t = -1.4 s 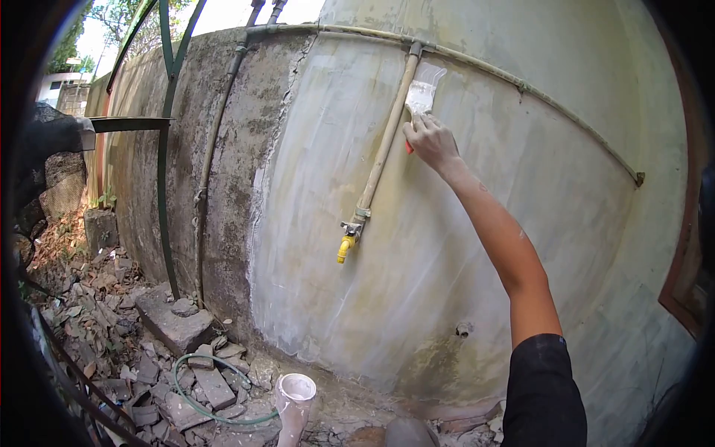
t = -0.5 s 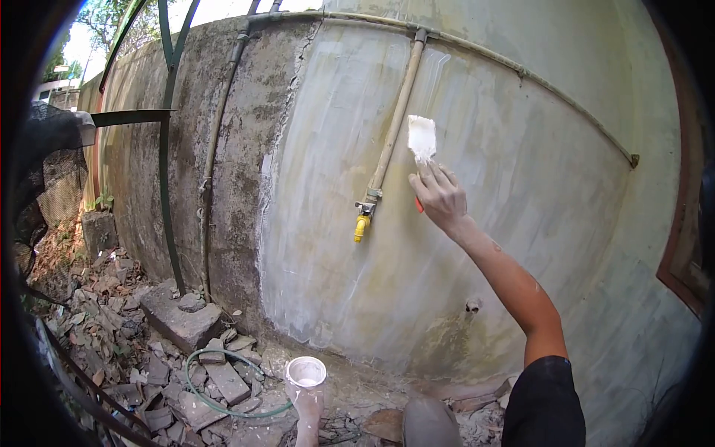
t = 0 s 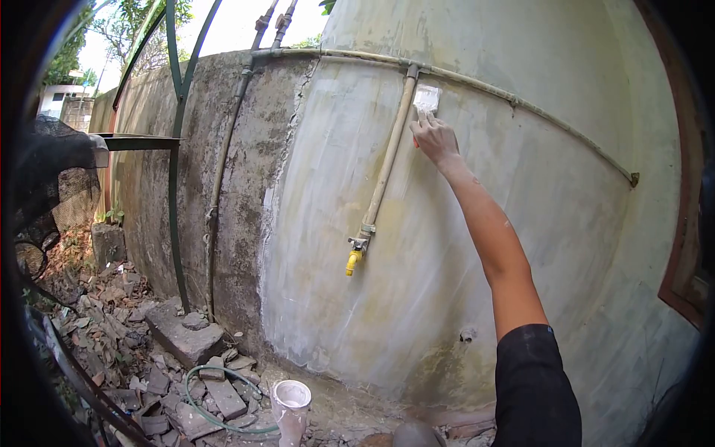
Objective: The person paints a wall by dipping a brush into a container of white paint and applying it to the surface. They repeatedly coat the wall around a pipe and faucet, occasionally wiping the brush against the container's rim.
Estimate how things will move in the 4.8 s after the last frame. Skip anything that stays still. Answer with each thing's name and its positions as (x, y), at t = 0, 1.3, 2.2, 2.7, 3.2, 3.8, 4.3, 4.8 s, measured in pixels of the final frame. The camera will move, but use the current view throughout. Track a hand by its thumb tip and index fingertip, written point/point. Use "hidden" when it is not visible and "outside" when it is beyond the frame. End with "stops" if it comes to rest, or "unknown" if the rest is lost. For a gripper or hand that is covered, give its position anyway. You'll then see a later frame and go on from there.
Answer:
paintbrush with orange-tipped handle: (423, 110) (392, 238) (433, 72) (400, 199) (419, 186) (405, 206) (389, 363) (462, 336)
small white paint container: hidden (287, 406) (288, 388) (292, 386) (297, 384) (305, 384) (322, 388) (336, 387)
right hand: (418, 134)/(421, 130) (392, 252)/(391, 248) (438, 75)/(433, 73) (399, 227)/(403, 222) (421, 191)/(416, 189) (401, 232)/(402, 232) (392, 382)/(388, 379) (464, 359)/(464, 353)

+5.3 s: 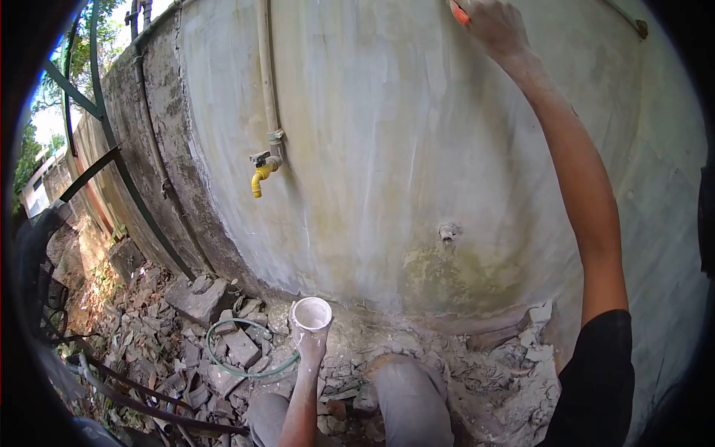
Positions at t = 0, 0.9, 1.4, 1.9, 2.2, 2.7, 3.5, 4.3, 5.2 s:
paintbrush with orange-tipped handle: (457, 9) (405, 291) (418, 246) (404, 334) (414, 285) (400, 297) (401, 323) (427, 353) (459, 338)
small white paint container: (312, 317) (319, 339) (316, 332) (320, 333) (321, 332) (321, 332) (330, 342) (403, 358) (424, 337)
left hand: (326, 322)/(303, 309) (335, 347)/(308, 329) (331, 344)/(303, 325) (335, 345)/(303, 325) (337, 344)/(304, 323) (339, 342)/(306, 320) (344, 349)/(316, 326) (412, 369)/(404, 341) (441, 339)/(423, 319)
right hand: (456, 13)/outside (414, 300)/(408, 297) (421, 271)/(417, 265) (406, 342)/(404, 340) (416, 299)/(412, 297) (397, 318)/(397, 317) (420, 331)/(419, 328) (439, 352)/(436, 349) (474, 345)/(472, 339)

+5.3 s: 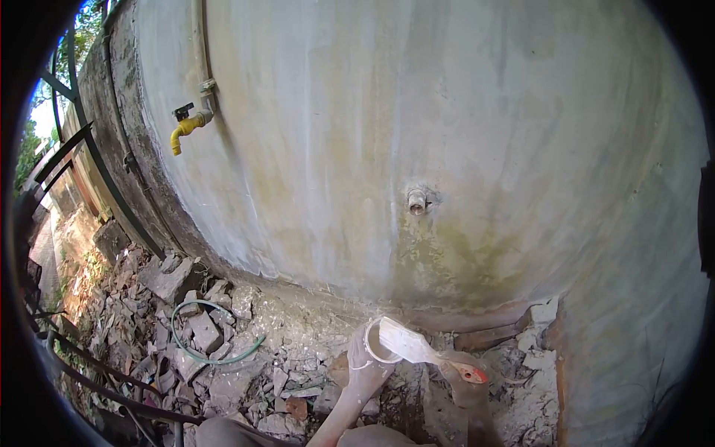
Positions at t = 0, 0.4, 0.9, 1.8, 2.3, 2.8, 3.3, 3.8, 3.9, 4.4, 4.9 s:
paintbrush with orange-tipped handle: (425, 352) (415, 352) (356, 342) (354, 336) (396, 330) (494, 274) (471, 317) (529, 239) (504, 256) (477, 326) (547, 249)
small white paint container: (381, 341) (366, 334) (326, 321) (319, 319) (350, 316) (340, 321) (272, 319) (270, 327) (269, 329) (266, 335) (279, 336)
left hand: (402, 349)/(378, 321) (385, 348)/(367, 317) (346, 336)/(327, 303) (339, 334)/(322, 303) (361, 331)/(355, 309) (353, 341)/(345, 319) (288, 335)/(273, 314) (287, 345)/(268, 322) (286, 347)/(267, 325) (284, 355)/(264, 331) (294, 354)/(272, 330)
right hand: (444, 366)/(444, 356) (434, 363)/(431, 357) (374, 357)/(375, 351) (380, 354)/(378, 344) (420, 359)/(418, 343) (502, 307)/(501, 295) (476, 325)/(478, 322) (538, 272)/(540, 260) (512, 288)/(514, 279) (485, 330)/(485, 330) (557, 282)/(556, 270)

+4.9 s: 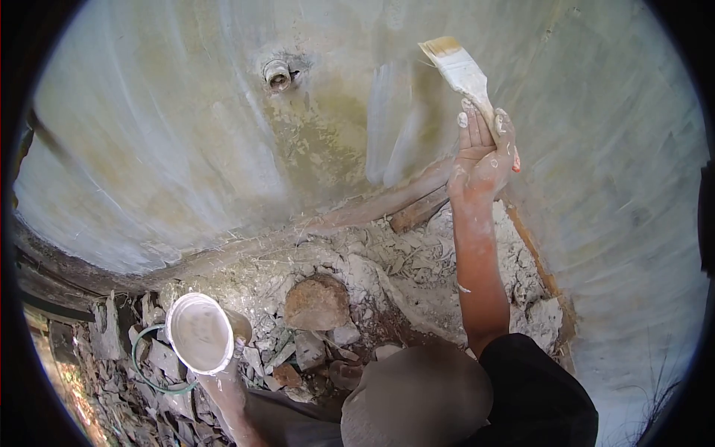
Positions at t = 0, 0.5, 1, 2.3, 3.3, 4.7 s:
paintbrush with orange-tipped handle: (471, 85) (417, 215) (471, 104) (482, 103) (495, 108) (260, 330)
small white paint container: (204, 333) (202, 338) (208, 332) (214, 332) (219, 331) (266, 328)
left hand: (233, 344)/(195, 330) (233, 348)/(196, 333) (237, 351)/(205, 336) (243, 346)/(213, 332) (245, 345)/(212, 331) (293, 336)/(240, 300)
right hand: (501, 120)/(489, 109) (434, 220)/(430, 216) (495, 122)/(485, 114) (502, 132)/(493, 122) (514, 144)/(509, 132) (275, 342)/(267, 336)

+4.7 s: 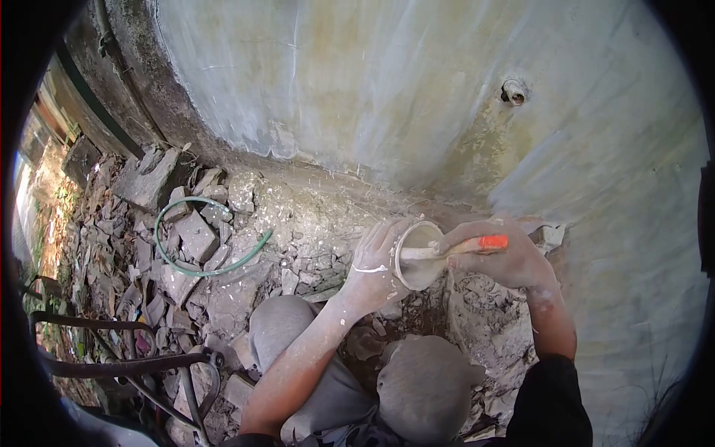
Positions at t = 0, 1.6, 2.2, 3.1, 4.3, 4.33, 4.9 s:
paintbrush with orange-tipped handle: (444, 250) (571, 157) (479, 224) (493, 241) (564, 214) (557, 217) (569, 192)
small white paint container: (413, 256) hidden (367, 223) (354, 223) (349, 223) (352, 222) (355, 219)
right hand: (453, 265)/(444, 257) (582, 184)/(577, 176) (485, 241)/(486, 237) (506, 248)/(503, 245) (568, 243)/(566, 233) (561, 247)/(560, 237) (576, 220)/(572, 210)

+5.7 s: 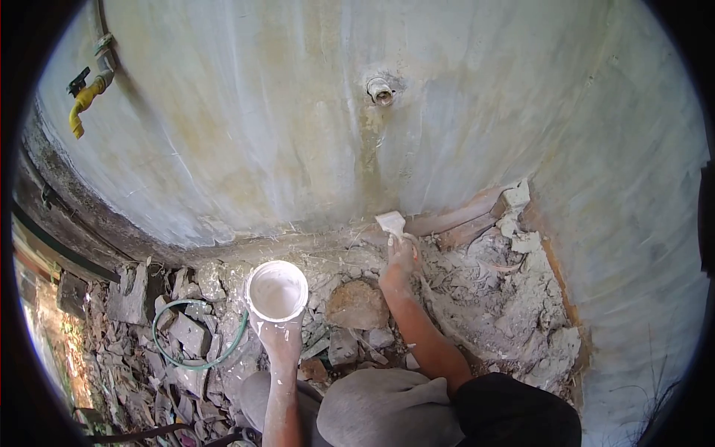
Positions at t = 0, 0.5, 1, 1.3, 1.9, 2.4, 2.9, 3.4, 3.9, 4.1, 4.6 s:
paintbrush with orange-tipped handle: (397, 230) (429, 137) (378, 193) (383, 241) (343, 169) (325, 315) (333, 278) (401, 210) (385, 238) (372, 225) (372, 220)
small white paint container: (277, 293) (275, 294) (275, 296) (272, 290) (271, 288) (297, 296) (298, 304) (294, 287) (289, 297) (284, 299) (283, 292)
left hand: (299, 307)/(264, 287) (297, 309)/(259, 288) (299, 311)/(261, 288) (295, 300)/(257, 282) (293, 292)/(252, 272) (317, 303)/(271, 271) (329, 311)/(281, 278) (319, 294)/(270, 265) (309, 306)/(265, 278) (304, 308)/(261, 283) (303, 301)/(256, 273)
right hand: (406, 239)/(408, 235) (440, 184)/(434, 169) (388, 221)/(393, 215) (394, 248)/(396, 244) (389, 214)/(387, 194) (353, 338)/(352, 316) (372, 226)/(354, 248) (445, 233)/(425, 223) (395, 251)/(392, 245) (384, 232)/(383, 228) (379, 239)/(384, 231)

